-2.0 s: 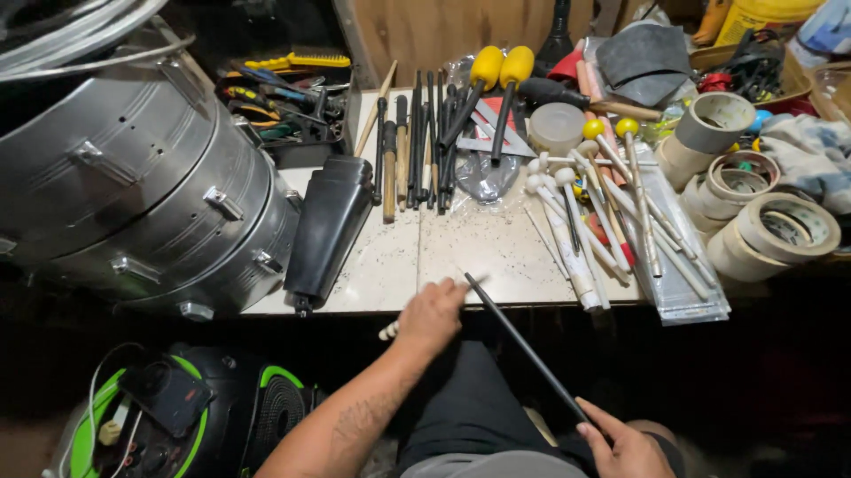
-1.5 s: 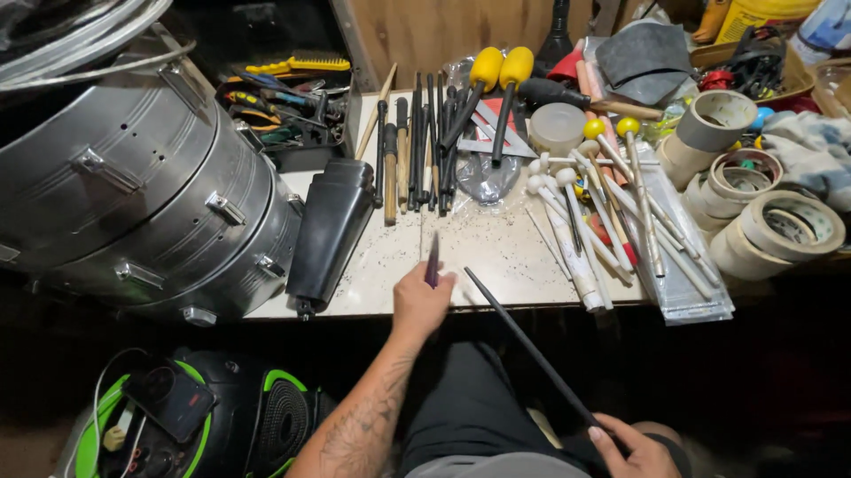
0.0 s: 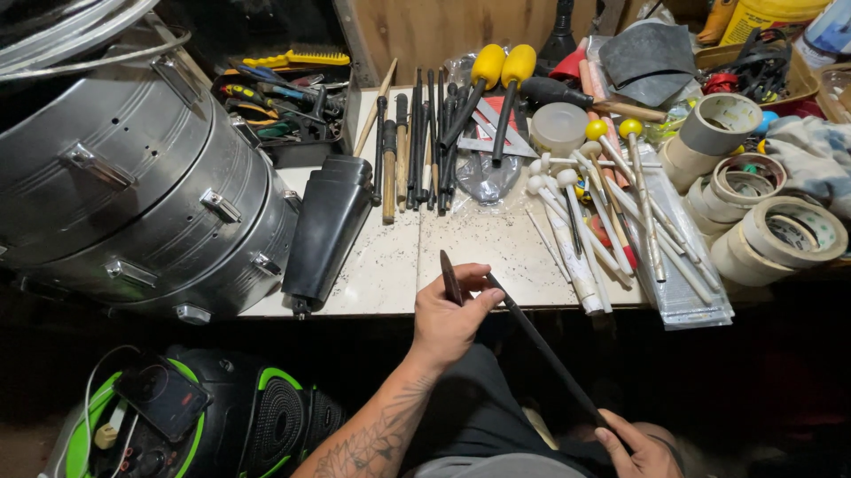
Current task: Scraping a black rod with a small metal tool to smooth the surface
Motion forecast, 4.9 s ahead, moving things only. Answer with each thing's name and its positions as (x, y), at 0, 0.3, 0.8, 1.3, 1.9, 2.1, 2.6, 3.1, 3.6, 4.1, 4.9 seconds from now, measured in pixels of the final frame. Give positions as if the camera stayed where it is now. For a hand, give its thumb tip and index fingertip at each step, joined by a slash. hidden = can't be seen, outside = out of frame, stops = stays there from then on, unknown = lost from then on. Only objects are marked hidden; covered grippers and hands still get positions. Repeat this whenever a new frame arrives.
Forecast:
long black rod: (555, 360) (553, 364) (549, 369) (545, 369) (542, 371) (543, 373) (536, 374) (581, 369) (579, 384) (577, 385) (590, 401)
small metal scraping blade: (453, 295) (446, 291) (439, 288) (439, 289) (436, 289) (437, 288) (439, 294) (501, 321) (501, 344) (499, 339) (393, 303)
left hand: (500, 293)/(489, 272) (488, 286)/(482, 275) (479, 283)/(475, 285) (474, 284)/(470, 280) (470, 285)/(464, 292) (464, 283)/(449, 292) (466, 289)/(464, 296) (527, 334)/(530, 326) (512, 347)/(495, 349) (510, 338)/(496, 341) (397, 308)/(400, 317)
right hand: (603, 433)/(606, 407) (602, 438)/(602, 417) (605, 440)/(604, 429) (601, 442)/(603, 430) (598, 442)/(599, 429) (597, 438)/(595, 426) (594, 442)/(597, 425) (574, 380)/(562, 351) (573, 389)/(561, 362) (571, 392)/(559, 365) (583, 405)/(571, 382)

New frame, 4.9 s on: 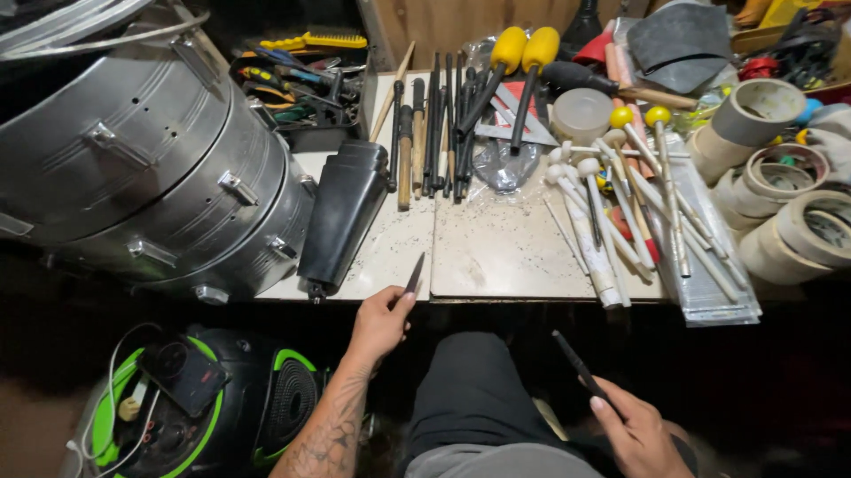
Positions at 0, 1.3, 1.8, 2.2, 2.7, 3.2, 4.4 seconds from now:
long black rod: (605, 397) (565, 364) (561, 357) (583, 375) stops
small metal scraping blade: (407, 292) (481, 303) (514, 292) (473, 278) (481, 284) (484, 289) (491, 290)
left hand: (411, 297)/(414, 306) (493, 305)/(495, 297) (525, 294)/(525, 276) (482, 278)/(486, 265) (488, 287)/(494, 270) (493, 291)/(499, 275) (499, 293)/(503, 278)
right hand: (597, 401)/(586, 378) (547, 340)/(535, 337) (607, 431)/(595, 408) (645, 461)/(642, 422) (652, 456)/(644, 416) (666, 458)/(647, 422) (655, 450)/(644, 416)

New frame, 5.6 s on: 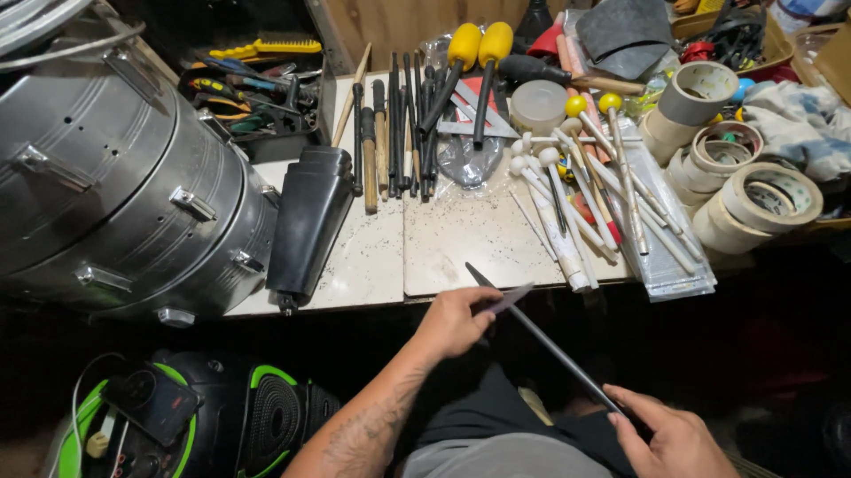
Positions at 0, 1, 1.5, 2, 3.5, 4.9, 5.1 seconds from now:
long black rod: (556, 349) (546, 344) (543, 341) (541, 338) (550, 357) (548, 348) (542, 344)
small metal scraping blade: (487, 312) (487, 321) (455, 274) (478, 289) (453, 276) (448, 276) (464, 290)
left hand: (489, 313)/(498, 293) (490, 327)/(504, 307) (463, 274)/(467, 255) (478, 289)/(494, 269) (460, 278)/(464, 262) (455, 280)/(460, 265) (473, 292)/(473, 275)
right hand: (617, 420)/(611, 385) (601, 409)/(595, 394) (598, 405)/(596, 397) (597, 403)/(592, 393) (593, 412)/(596, 384) (605, 412)/(598, 383) (605, 411)/(596, 384)

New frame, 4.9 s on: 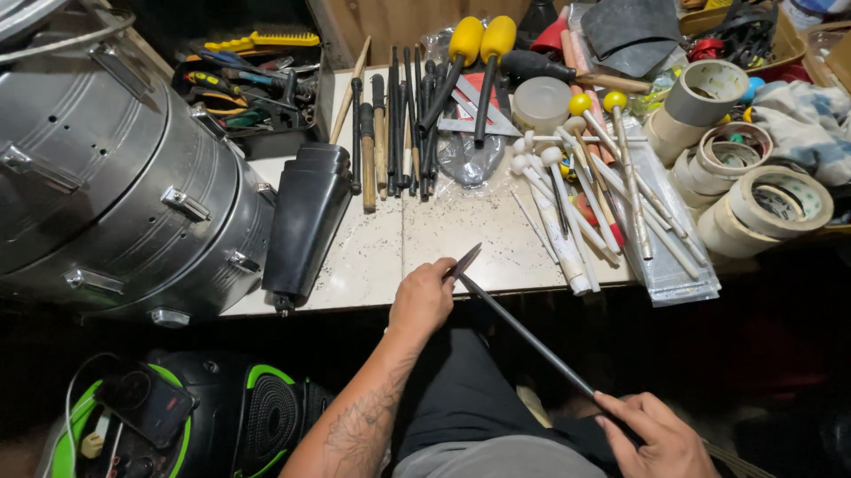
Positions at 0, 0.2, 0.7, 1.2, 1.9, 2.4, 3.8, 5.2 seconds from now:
long black rod: (547, 352) (541, 348) (541, 347) (540, 347) (539, 343) (540, 341) (528, 335) (526, 334)
small metal scraping blade: (445, 278) (462, 292) (474, 307) (473, 303) (450, 287) (457, 295) (449, 284) (444, 286)
left hand: (453, 282)/(459, 266) (471, 295)/(472, 277) (478, 309)/(480, 289) (476, 307)/(481, 290) (459, 294)/(464, 282) (471, 298)/(477, 285) (464, 293)/(469, 276) (455, 287)/(459, 276)
right hand: (604, 419)/(597, 389) (605, 417)/(596, 390) (604, 412)/(595, 387) (600, 414)/(590, 386) (596, 406)/(592, 383) (598, 406)/(595, 385) (583, 385)/(578, 375) (586, 382)/(578, 378)

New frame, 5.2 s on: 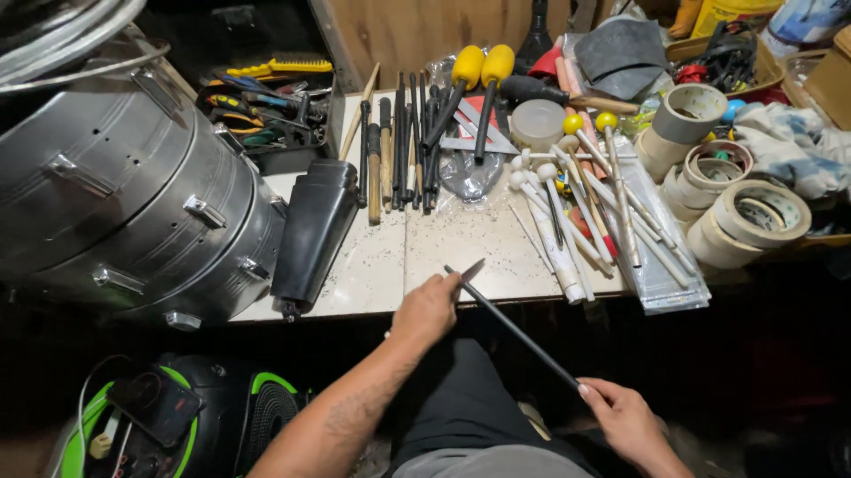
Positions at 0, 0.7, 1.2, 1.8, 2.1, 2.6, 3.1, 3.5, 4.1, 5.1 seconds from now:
small metal scraping blade: (445, 291) (451, 284) (454, 290) (464, 303) (456, 294) (453, 288) (450, 289) (467, 307) (450, 288) (453, 290)
left hand: (456, 291)/(460, 282) (463, 293)/(469, 276) (468, 294)/(472, 282) (463, 309)/(476, 279) (465, 303)/(475, 282) (459, 305)/(474, 277) (455, 305)/(478, 267) (462, 316)/(480, 283) (460, 298)/(468, 283) (464, 297)/(470, 279)

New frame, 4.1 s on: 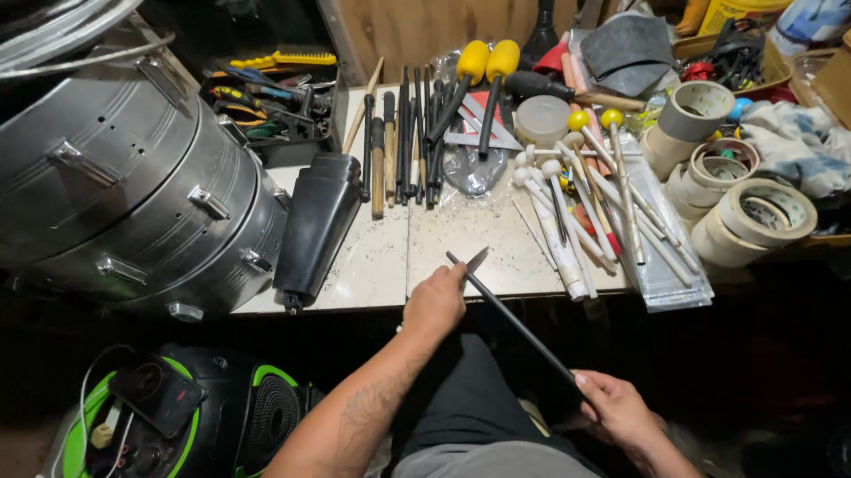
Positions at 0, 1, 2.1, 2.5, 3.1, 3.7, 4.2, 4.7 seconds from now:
small metal scraping blade: (452, 283) (455, 284) (469, 297) (455, 284) (470, 304) (468, 291) (478, 301) (472, 299)
left hand: (462, 293)/(469, 278) (466, 292)/(472, 274) (467, 305)/(483, 274) (466, 296)/(473, 278) (469, 315)/(483, 286) (470, 297)/(485, 269) (472, 311)/(493, 274) (466, 303)/(493, 265)
right hand: (579, 379)/(562, 377) (577, 384)/(577, 366) (580, 377)/(573, 369) (578, 376)/(569, 370) (582, 375)/(565, 390) (586, 382)/(584, 370) (582, 380)/(580, 367) (580, 376)/(575, 368)

